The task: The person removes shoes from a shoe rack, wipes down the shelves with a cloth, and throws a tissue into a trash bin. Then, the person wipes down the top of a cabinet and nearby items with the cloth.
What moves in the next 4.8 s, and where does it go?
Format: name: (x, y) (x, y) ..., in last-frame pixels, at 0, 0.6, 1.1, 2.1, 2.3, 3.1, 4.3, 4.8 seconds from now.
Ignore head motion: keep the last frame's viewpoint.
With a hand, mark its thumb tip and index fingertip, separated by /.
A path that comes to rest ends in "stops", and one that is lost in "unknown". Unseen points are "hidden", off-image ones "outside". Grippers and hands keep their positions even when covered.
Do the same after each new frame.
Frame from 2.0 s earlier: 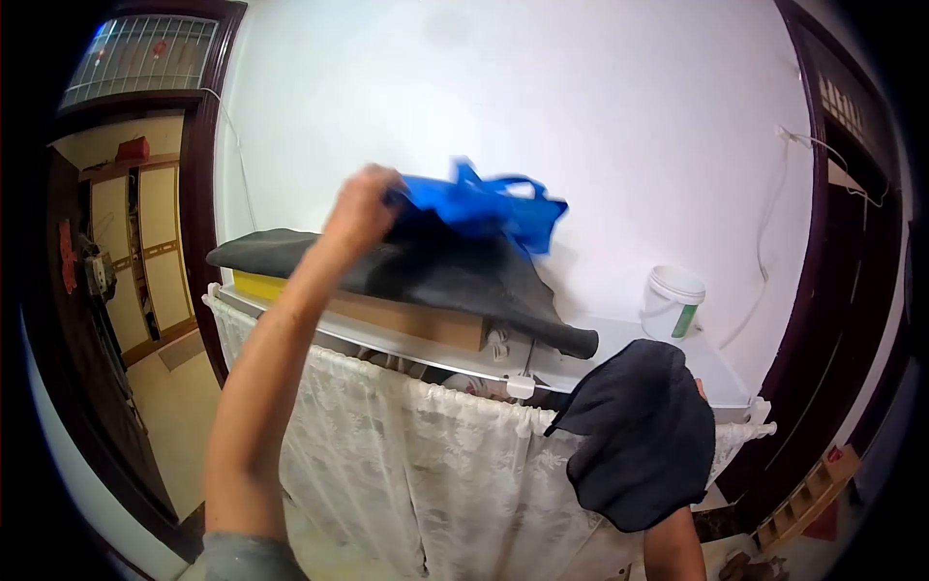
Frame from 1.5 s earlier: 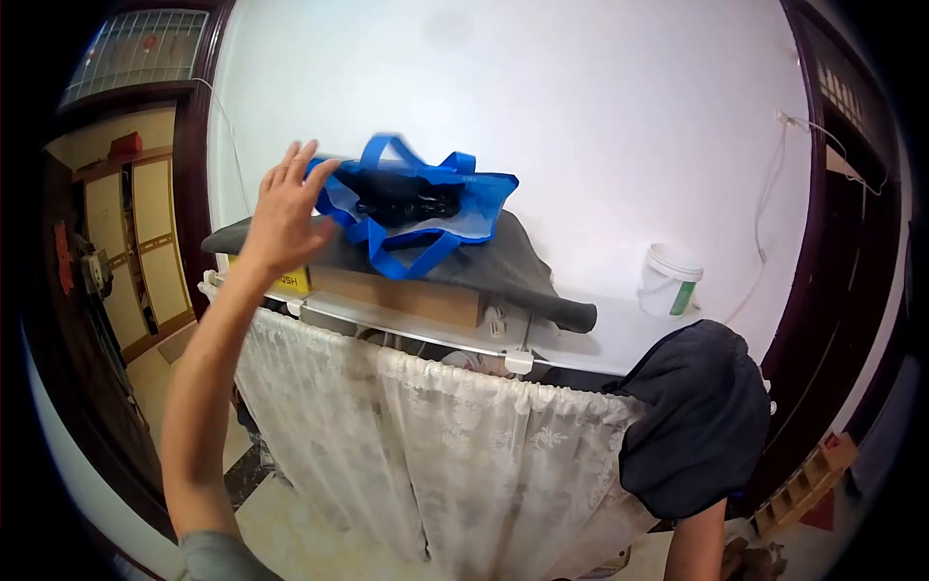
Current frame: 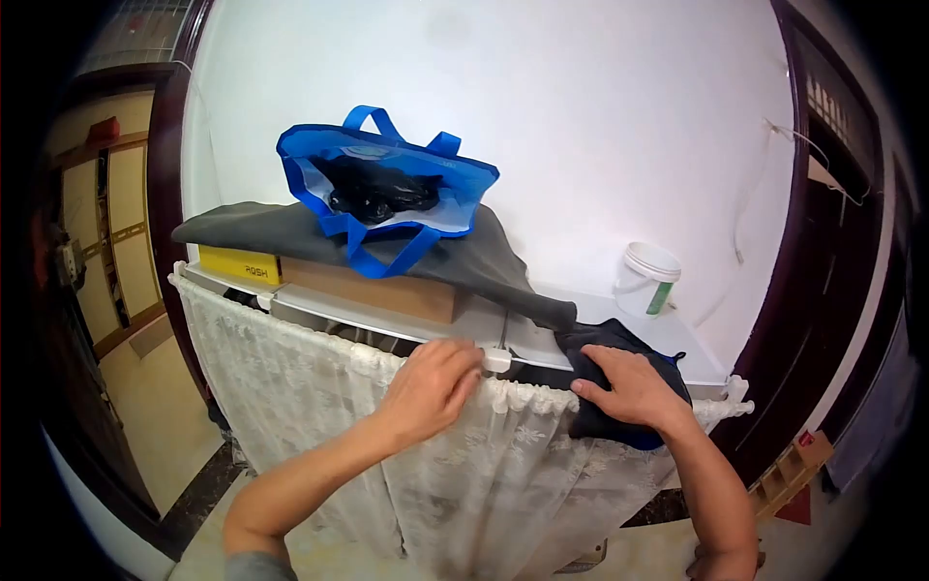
gray and blue cleaning cloth: (627, 383) (703, 370) (784, 485) (703, 545) outside outside hidden outside
left hand: (478, 374)/(484, 355) (510, 293)/(510, 280) (578, 364)/(600, 347) (578, 450)/(587, 408) (570, 455)/(587, 417) outside unknown
right hand: (581, 385)/(589, 352) (755, 337)/(741, 325) (826, 447)/(813, 432) (744, 508)/(730, 502) (736, 549)/(723, 544) outside unknown

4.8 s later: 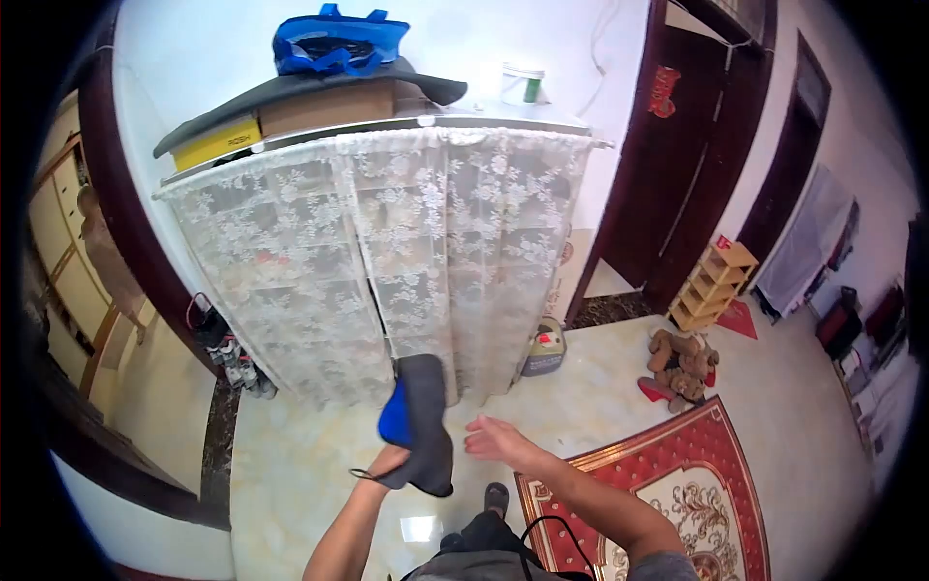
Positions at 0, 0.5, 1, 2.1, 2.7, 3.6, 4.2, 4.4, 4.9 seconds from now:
gray and blue cleaning cloth: (418, 424) (504, 355) (491, 316) (311, 180) (419, 128) (436, 118) (370, 136) (302, 144) (362, 127)
dark gray mat: (312, 87) (312, 87) (312, 87) (320, 82) (367, 69) (388, 70) (334, 74) (333, 73) (359, 71)
left hand: (440, 445)/(439, 418) (489, 321)/(490, 292) (521, 307)/(521, 275) (304, 200)/(314, 175) (440, 102)/(427, 116) (452, 94)/(446, 94) (358, 123)/(353, 117) (295, 123)/(286, 129) (381, 104)/(376, 117)
right hand: (476, 422)/(467, 425) (513, 335)/(488, 326) (489, 297)/(468, 290) (440, 87)/(447, 76) (458, 66)/(453, 51) (459, 73)/(454, 58) stops

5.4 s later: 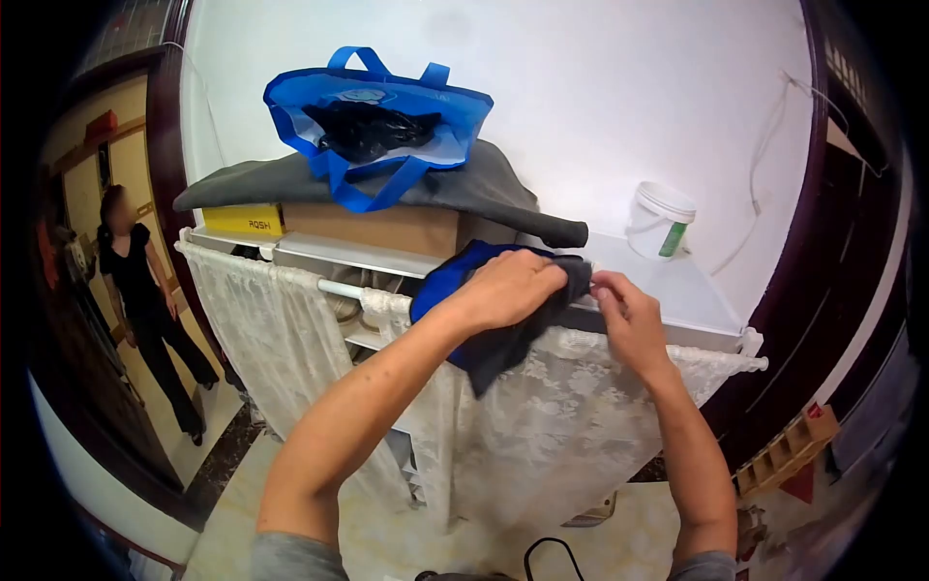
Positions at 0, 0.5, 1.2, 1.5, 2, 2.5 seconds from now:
gray and blue cleaning cloth: (493, 312) (348, 324) (376, 416) (397, 452) (472, 527) outside
small white object: (592, 280) (587, 262) (587, 262) hidden hidden hidden
left hand: (552, 276)/(542, 282) (278, 317)/(314, 271) (336, 397)/(368, 377) (338, 434)/(362, 425) (468, 531)/(487, 523) outside
right hand: (603, 297)/(598, 271) (628, 275)/(621, 256) (410, 420)/(407, 411) (472, 418)/(468, 419) (541, 529)/(529, 526) outside

